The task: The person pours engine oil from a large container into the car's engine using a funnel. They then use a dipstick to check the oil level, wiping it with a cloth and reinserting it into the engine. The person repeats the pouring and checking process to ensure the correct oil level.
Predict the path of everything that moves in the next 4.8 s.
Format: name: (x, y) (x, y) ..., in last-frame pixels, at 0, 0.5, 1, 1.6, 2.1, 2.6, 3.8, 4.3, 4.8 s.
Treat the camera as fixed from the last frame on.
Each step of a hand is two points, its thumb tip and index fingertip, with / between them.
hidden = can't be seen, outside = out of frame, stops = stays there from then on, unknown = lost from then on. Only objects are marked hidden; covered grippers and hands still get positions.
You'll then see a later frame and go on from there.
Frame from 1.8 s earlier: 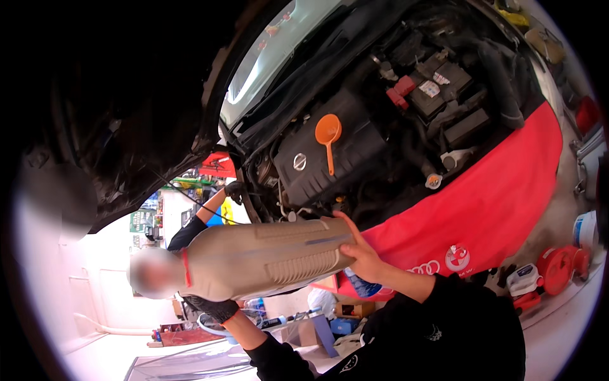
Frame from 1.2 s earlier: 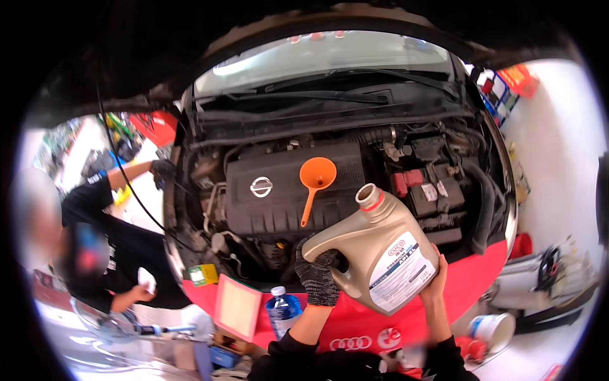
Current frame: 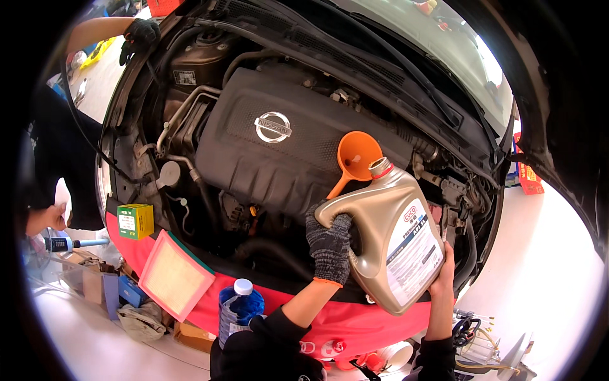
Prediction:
gold engine oil jug: (390, 238) (393, 238) (393, 238) (395, 235) (397, 236) (400, 234) (403, 236) stops
left hand: (344, 216)/(330, 204) (346, 215)/(332, 204) (347, 213)/(333, 201) (349, 211)/(335, 201) (351, 210)/(336, 199) (353, 211)/(338, 200) stops

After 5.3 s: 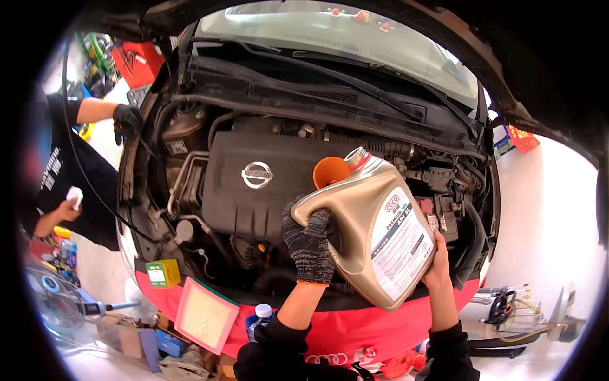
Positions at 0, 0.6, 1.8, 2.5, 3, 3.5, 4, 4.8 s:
gold engine oil jug: (373, 231) (361, 222) hidden hidden hidden (380, 324) (398, 266) (381, 236)
left hand: (324, 213)/(318, 204) (308, 192)/(297, 183) unknown
right hand: (437, 231)/(415, 228) (417, 232)/(395, 226) unknown

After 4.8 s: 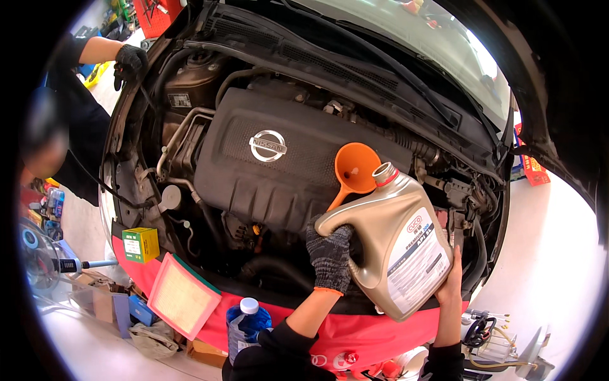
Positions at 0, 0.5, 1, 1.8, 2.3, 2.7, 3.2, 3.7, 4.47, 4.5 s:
gold engine oil jug: (394, 245) (397, 244) (400, 245) (403, 246) stops
right hand: (459, 247)/(435, 243) (464, 241)/(439, 240) (466, 240)/(443, 240) (469, 241)/(446, 242) stops

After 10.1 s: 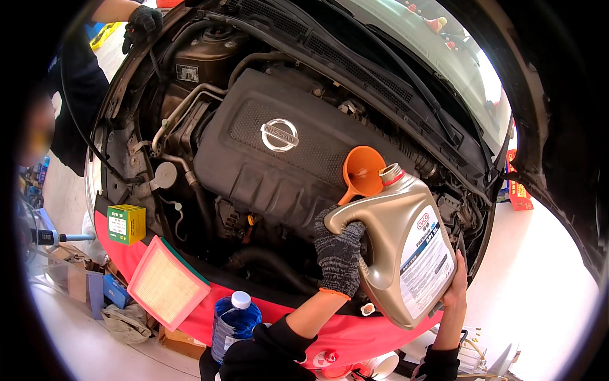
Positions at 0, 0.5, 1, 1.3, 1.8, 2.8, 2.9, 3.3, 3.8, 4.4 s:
gold engine oil jug: (399, 248) (398, 249) (396, 240) (392, 235) (393, 223) hidden hidden hidden hidden outside
left hand: (360, 225)/(349, 216) (359, 227)/(347, 215) (357, 217)/(342, 201) (356, 214)/(339, 197) (370, 196)/(355, 176) unknown

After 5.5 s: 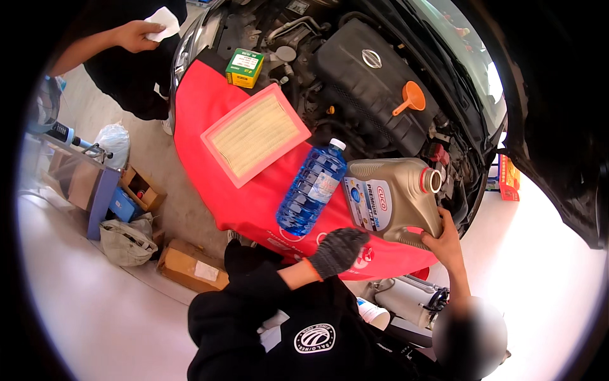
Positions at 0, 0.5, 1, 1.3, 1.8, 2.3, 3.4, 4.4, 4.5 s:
gold engine oil jug: (392, 198) (392, 198) (393, 202) (393, 202) (393, 202) (397, 198) (425, 199) (438, 186) (436, 177)
left hand: (359, 249)/(366, 237) (276, 241)/(277, 233) (211, 301)/(210, 304) (265, 280)/(267, 282) (342, 231)/(342, 235) (352, 176)/(351, 177) (405, 243)/(408, 221) (441, 171)/(441, 166) (438, 161)/(437, 157)
right hand: (424, 234)/(434, 210) (421, 233)/(434, 207) (420, 240)/(433, 215) (420, 246)/(432, 223) (419, 246)/(431, 224) (415, 241)/(429, 215) (431, 245)/(425, 230) (447, 217)/(436, 201) (449, 208)/(437, 194)

